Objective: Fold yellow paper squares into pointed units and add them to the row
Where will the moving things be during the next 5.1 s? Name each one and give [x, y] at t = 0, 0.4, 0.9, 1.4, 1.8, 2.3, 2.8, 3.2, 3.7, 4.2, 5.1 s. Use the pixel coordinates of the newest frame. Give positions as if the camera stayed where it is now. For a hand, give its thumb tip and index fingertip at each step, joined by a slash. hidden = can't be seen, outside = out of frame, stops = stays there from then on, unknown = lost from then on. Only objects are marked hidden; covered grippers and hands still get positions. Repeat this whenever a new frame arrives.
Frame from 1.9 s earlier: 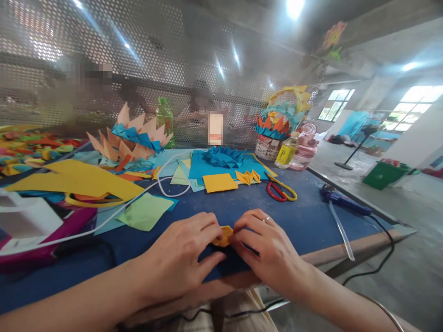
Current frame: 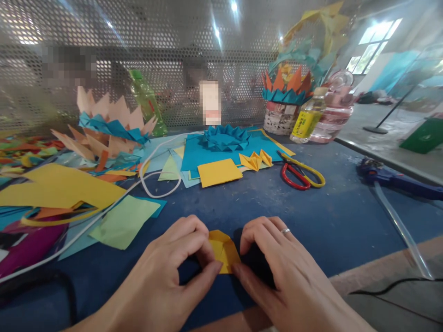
yellow paper folded into a pointed unit: [223, 252] [222, 256] [222, 253] [216, 256] [215, 255] [221, 257] [232, 272] [231, 264] [234, 270] stops
left hand: [225, 253]/[223, 275] [220, 251]/[225, 260] [214, 265]/[232, 276] [224, 290]/[230, 298] [210, 296]/[223, 300] [215, 289]/[222, 286] [220, 300]/[234, 297] [225, 318]/[246, 322] [211, 319]/[257, 310] [205, 326]/outside [211, 328]/[252, 321]
right hand: [261, 258]/[262, 263] [263, 259]/[256, 266] [272, 268]/[235, 270] [277, 271]/[259, 289] [245, 226]/[237, 231] [236, 245]/[229, 246] [256, 259]/[241, 261] [268, 248]/[246, 251] [265, 275]/[262, 284] [262, 271]/[263, 266] [261, 264]/[268, 265]

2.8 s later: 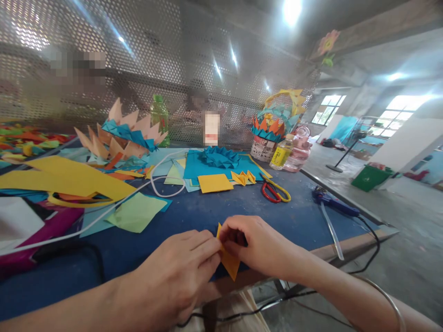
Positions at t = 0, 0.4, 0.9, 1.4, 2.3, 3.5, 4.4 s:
yellow paper folded into a pointed unit: [228, 254] [230, 242] [231, 248] [230, 248] [231, 249] [233, 243] [231, 244]
left hand: [217, 276]/[228, 272] [230, 267]/[241, 276] [217, 276]/[248, 270] [215, 274]/[237, 284] [221, 272]/[246, 271] [245, 262]/[252, 270] [244, 273]/[248, 280]
right hand: [247, 244]/[236, 244] [256, 236]/[241, 236] [253, 251]/[251, 256] [250, 252]/[251, 249] [249, 248]/[255, 248] [255, 239]/[254, 237] [245, 237]/[249, 237]

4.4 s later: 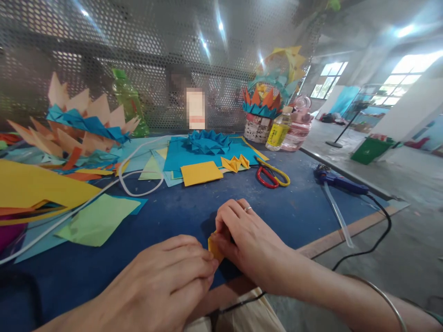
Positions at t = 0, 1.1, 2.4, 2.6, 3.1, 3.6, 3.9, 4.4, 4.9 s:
yellow paper folded into a pointed unit: [216, 246] [217, 243] [218, 211] [226, 171] [222, 166] stops
yellow paper square: [201, 172] [201, 172] [201, 172] [201, 172] [201, 172] [198, 175] [199, 173] [205, 224] [210, 237]
left hand: [223, 296]/[233, 296] [194, 299]/[216, 329] [174, 290]/[226, 280] [178, 275]/[221, 262] [178, 266]/[221, 260] [187, 256]/[218, 252] [188, 253]/[216, 250] [197, 237]/[211, 225] [202, 255]/[201, 271]
right hand: [232, 236]/[236, 237] [245, 204]/[239, 206] [241, 192]/[235, 188] [238, 154]/[237, 149] [217, 149]/[216, 143] [219, 181]/[216, 173] [218, 175]/[218, 167] [241, 226]/[236, 234] [247, 246]/[247, 250]

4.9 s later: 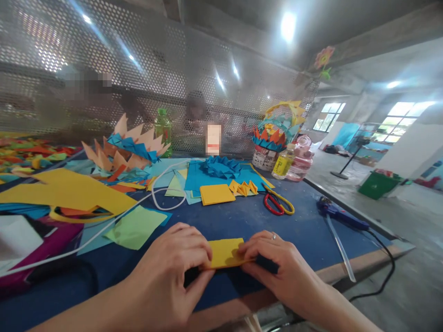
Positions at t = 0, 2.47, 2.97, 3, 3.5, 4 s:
right hand: [260, 263]/[262, 267] [255, 243]/[257, 252] [247, 245]/[254, 236] [247, 245]/[253, 236] [271, 258]/[272, 241] [272, 250]/[262, 229]

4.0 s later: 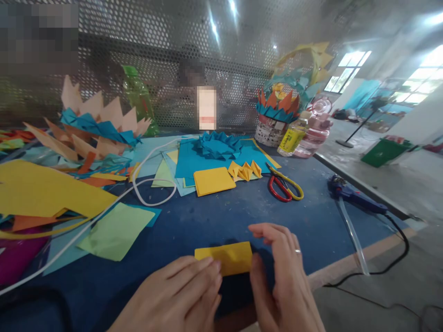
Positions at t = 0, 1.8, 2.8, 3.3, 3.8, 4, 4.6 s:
yellow paper square: [224, 259] [223, 262] [217, 265] [214, 256] [208, 261] [206, 268] [212, 259]
left hand: [228, 292]/[243, 287] [214, 292]/[215, 293] [202, 228]/[204, 240] [214, 236]/[215, 238] [210, 250]/[222, 239] [211, 250]/[224, 237] [203, 278]/[209, 298]
right hand: [276, 256]/[264, 233] [279, 255]/[264, 221] [259, 251]/[255, 258] [258, 245]/[256, 254] [252, 266]/[236, 270] [229, 291]/[222, 294] [235, 289]/[236, 289]

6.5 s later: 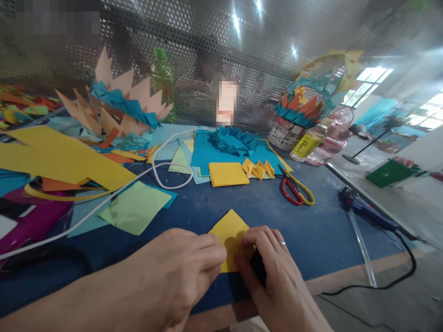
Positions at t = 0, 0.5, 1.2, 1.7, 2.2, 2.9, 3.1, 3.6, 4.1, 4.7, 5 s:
yellow paper square: [230, 240] [231, 240] [225, 242] [220, 246] [221, 244] [222, 243] [222, 243] [223, 242] [222, 242] [219, 245] [219, 244]
right hand: [263, 252]/[257, 252] [255, 260]/[252, 246] [268, 263]/[242, 269] [266, 298]/[236, 277] [265, 303]/[237, 280] [258, 306]/[237, 278] [262, 309]/[238, 277] [253, 292]/[229, 277] [256, 295]/[232, 280] [247, 251]/[247, 258] [247, 249]/[245, 257]

